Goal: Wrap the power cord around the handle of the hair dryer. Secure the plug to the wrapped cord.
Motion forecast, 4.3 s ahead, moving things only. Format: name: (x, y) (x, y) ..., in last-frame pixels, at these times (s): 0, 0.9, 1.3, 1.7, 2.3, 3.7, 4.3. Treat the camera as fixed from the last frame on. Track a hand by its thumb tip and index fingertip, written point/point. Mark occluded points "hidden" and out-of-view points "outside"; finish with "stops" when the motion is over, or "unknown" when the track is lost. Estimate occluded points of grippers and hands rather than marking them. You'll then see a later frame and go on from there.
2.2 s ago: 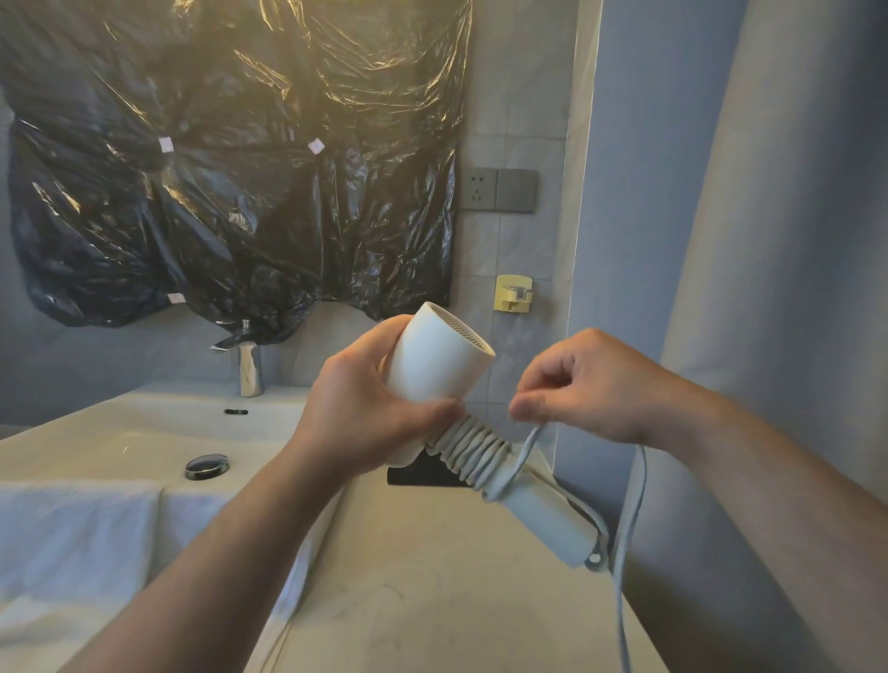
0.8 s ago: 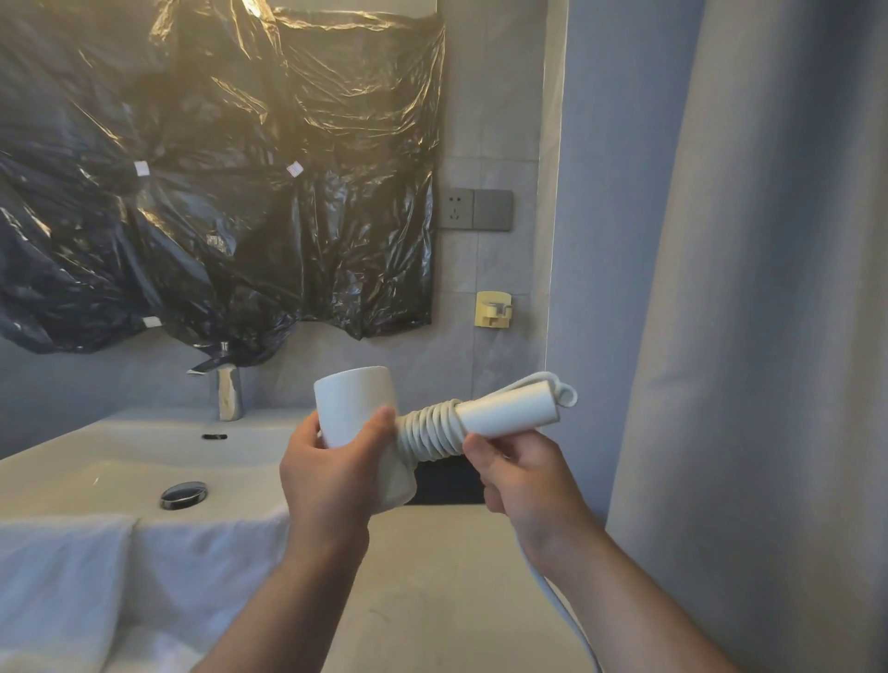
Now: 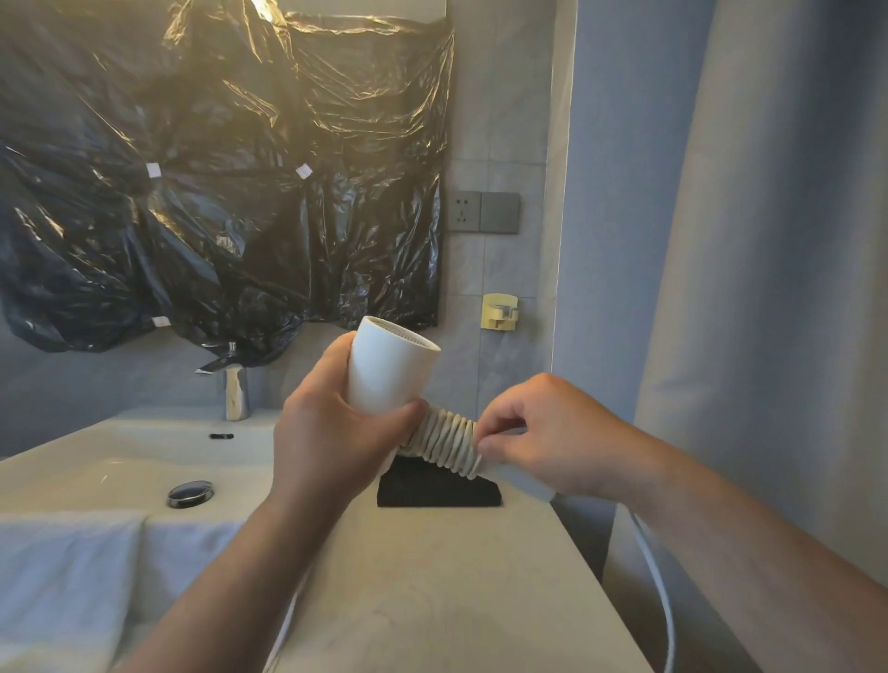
white hair dryer with power cord: (413, 413) (435, 412) (417, 406) (410, 408) (404, 427) (439, 508) (459, 588)
left hand: (424, 403)/(384, 341) (419, 379)/(389, 361) (406, 382)/(371, 371) (405, 388)/(366, 381) (403, 407)/(366, 384) (410, 485)/(399, 507) (427, 532)/(440, 513)
right hand: (477, 440)/(473, 448) (505, 428)/(509, 411) (484, 445)/(473, 469) (474, 456)/(469, 389) (492, 461)/(446, 425) (473, 460)/(467, 467) (452, 515)/(455, 513)

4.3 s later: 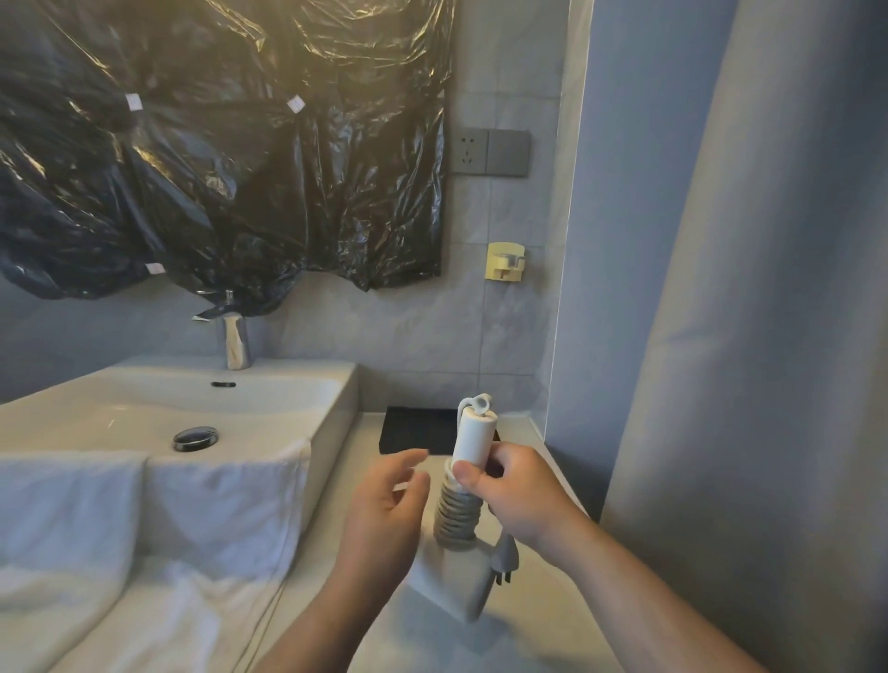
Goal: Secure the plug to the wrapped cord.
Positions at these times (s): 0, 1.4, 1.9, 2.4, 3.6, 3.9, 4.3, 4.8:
white hair dryer with power cord: (457, 527) (424, 494) (442, 497) (443, 495) (450, 496) (454, 507) stops
left hand: (425, 475)/(439, 456) (415, 458)/(420, 429) (443, 476)/(438, 463) (431, 473)/(434, 469) (444, 466)/(442, 473) (444, 475)/(451, 469) (431, 472)/(439, 459) (435, 470)/(441, 463)
right hand: (451, 457)/(454, 457) (459, 459)/(445, 459) (476, 452)/(464, 449) (476, 484)/(459, 459) (452, 472)/(472, 449) (450, 471)/(468, 450) (461, 471)/(459, 448) (462, 468)/(467, 455)

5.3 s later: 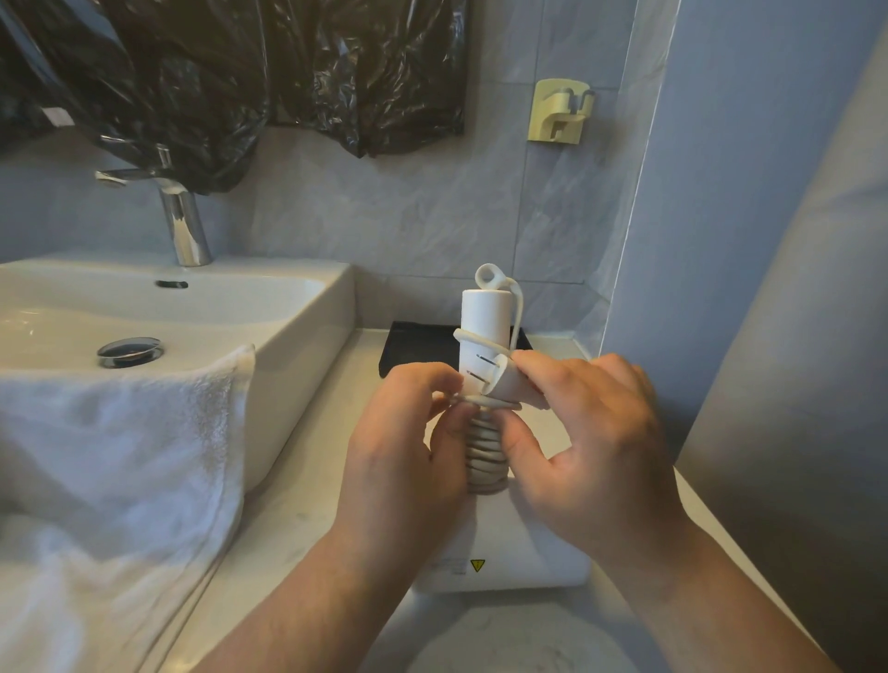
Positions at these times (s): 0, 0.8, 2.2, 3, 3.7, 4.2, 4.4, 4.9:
white hair dryer with power cord: (488, 472) (489, 480) (494, 487) (502, 502) (507, 509) (509, 506) (509, 503) (528, 518)
left hand: (452, 399)/(455, 384) (457, 397)/(465, 387) (458, 397)/(476, 365) (466, 393)/(483, 389) (494, 420)/(485, 400) (532, 430)/(496, 389) (527, 428)/(497, 392) (491, 447)/(483, 417)
right hand: (509, 403)/(514, 361) (503, 401)/(518, 357) (511, 400)/(500, 369) (524, 409)/(503, 384) (525, 391)/(507, 383) (535, 388)/(522, 385) (537, 387)/(532, 382) (550, 349)/(510, 368)

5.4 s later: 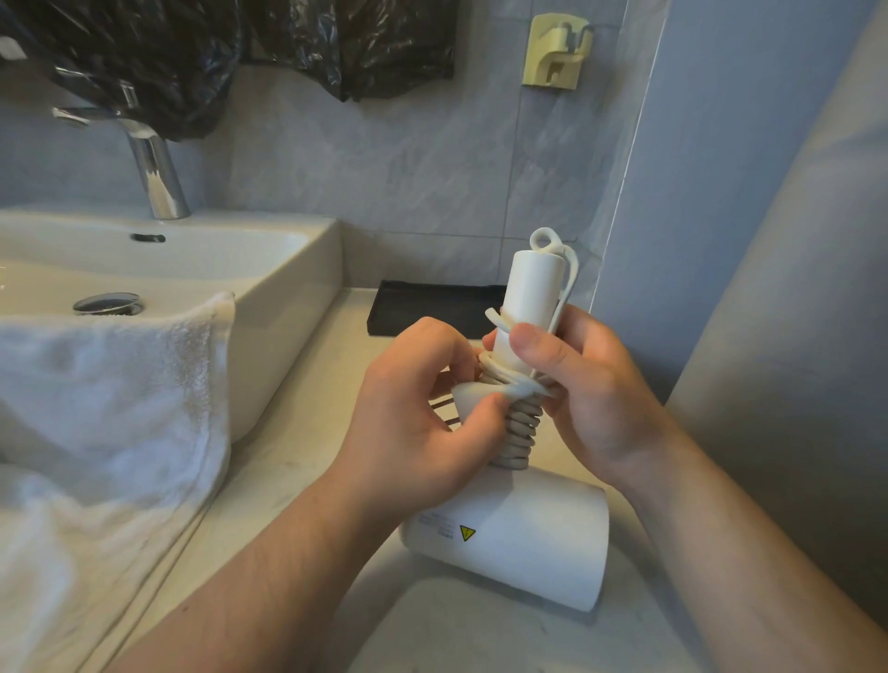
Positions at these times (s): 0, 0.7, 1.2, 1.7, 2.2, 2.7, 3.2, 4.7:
white hair dryer with power cord: (512, 458) (511, 459) (515, 461) (514, 458) (520, 459) (522, 457) (537, 398) (398, 42)
left hand: (490, 387)/(457, 385) (490, 392)/(474, 414) (519, 404)/(467, 421) (523, 409)/(481, 422) (520, 403)/(489, 425) (498, 416)/(471, 432) (457, 384)/(485, 413) (292, 0)/(337, 134)
right hand: (510, 335)/(494, 326) (523, 372)/(490, 337) (516, 365)/(504, 330) (486, 337)/(502, 336) (526, 361)/(524, 326) (558, 304)/(516, 339) (621, 287)/(594, 307) outside

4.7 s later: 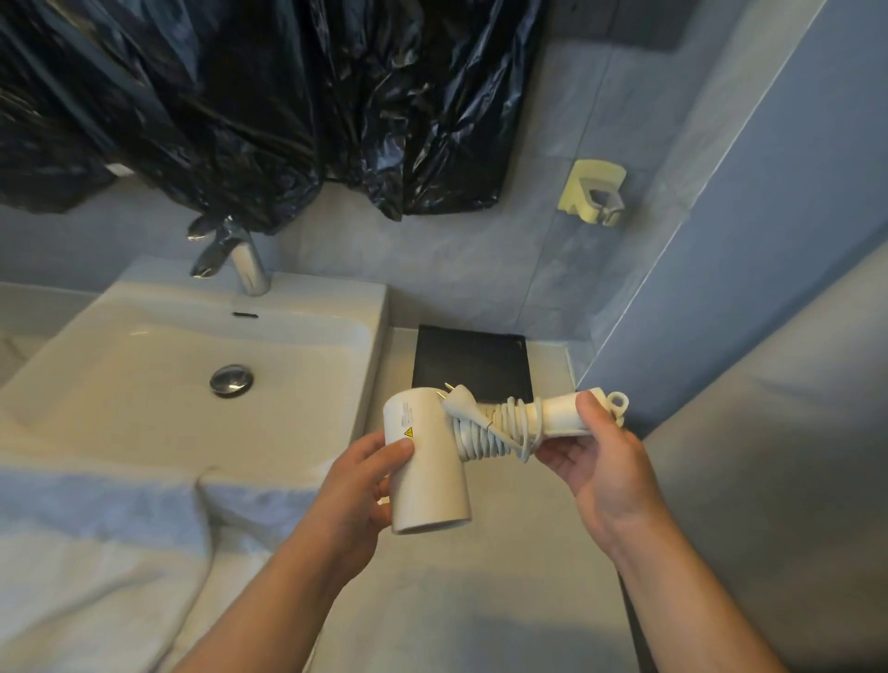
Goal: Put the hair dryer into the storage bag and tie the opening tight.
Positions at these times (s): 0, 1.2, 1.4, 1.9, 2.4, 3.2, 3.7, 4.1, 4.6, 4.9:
white hair dryer with power cord: (465, 437) outside outside outside outside outside outside outside outside outside
beige drawstring storage bag: hidden outside outside outside outside outside (6, 442) outside outside outside
left hand: (415, 448)/(423, 439) outside outside outside outside outside outside outside outside outside
right hand: (573, 394)/(557, 400) (54, 363)/(49, 391) outside outside outside outside outside outside outside outside

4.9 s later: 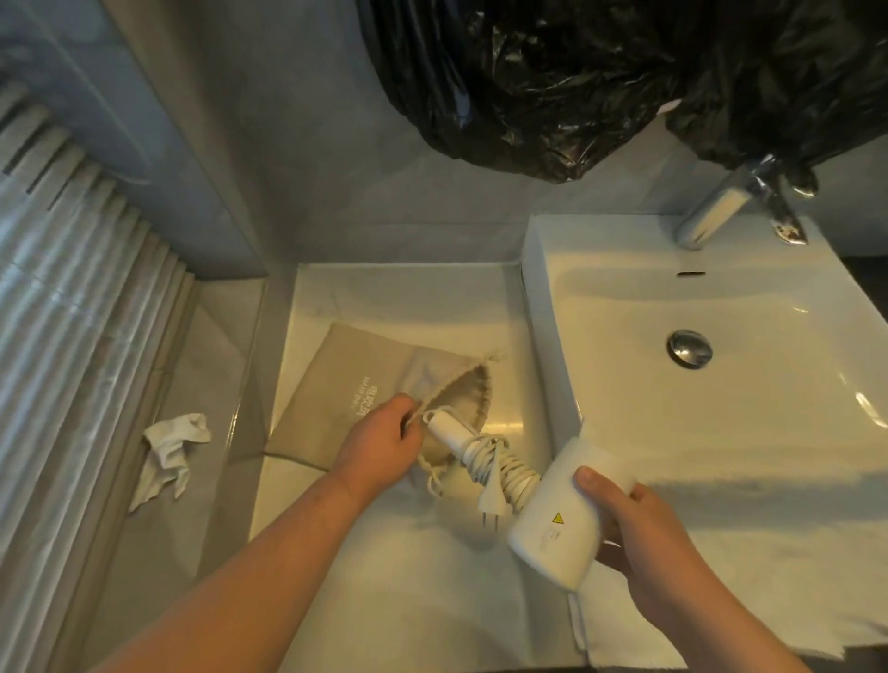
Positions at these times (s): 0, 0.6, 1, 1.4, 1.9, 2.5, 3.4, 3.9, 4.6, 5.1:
white hair dryer with power cord: (538, 493) (482, 479) (466, 468) (452, 459) (450, 443) (455, 427) (440, 444) (447, 438) hidden hidden
beige drawstring storage bag: (377, 397) (380, 416) (381, 411) (384, 396) (397, 373) (398, 357) (398, 373) (397, 369) (399, 364) (412, 372)
left hand: (418, 423)/(408, 434) (429, 473)/(430, 475) (428, 492)/(427, 484) (404, 461)/(378, 468) (366, 451)/(360, 444) (376, 442)/(379, 444) (381, 472)/(392, 460) (368, 460)/(363, 468) (364, 463)/(359, 464) (354, 448)/(344, 469)
right hand: (575, 477)/(572, 477) (491, 451)/(494, 455) (475, 444)/(465, 448) (461, 432)/(450, 438) (473, 423)/(467, 430) (479, 409)/(473, 418) (449, 428)/(449, 460) (454, 454)/(475, 410) (450, 420)/(467, 390) (459, 441)/(477, 439)

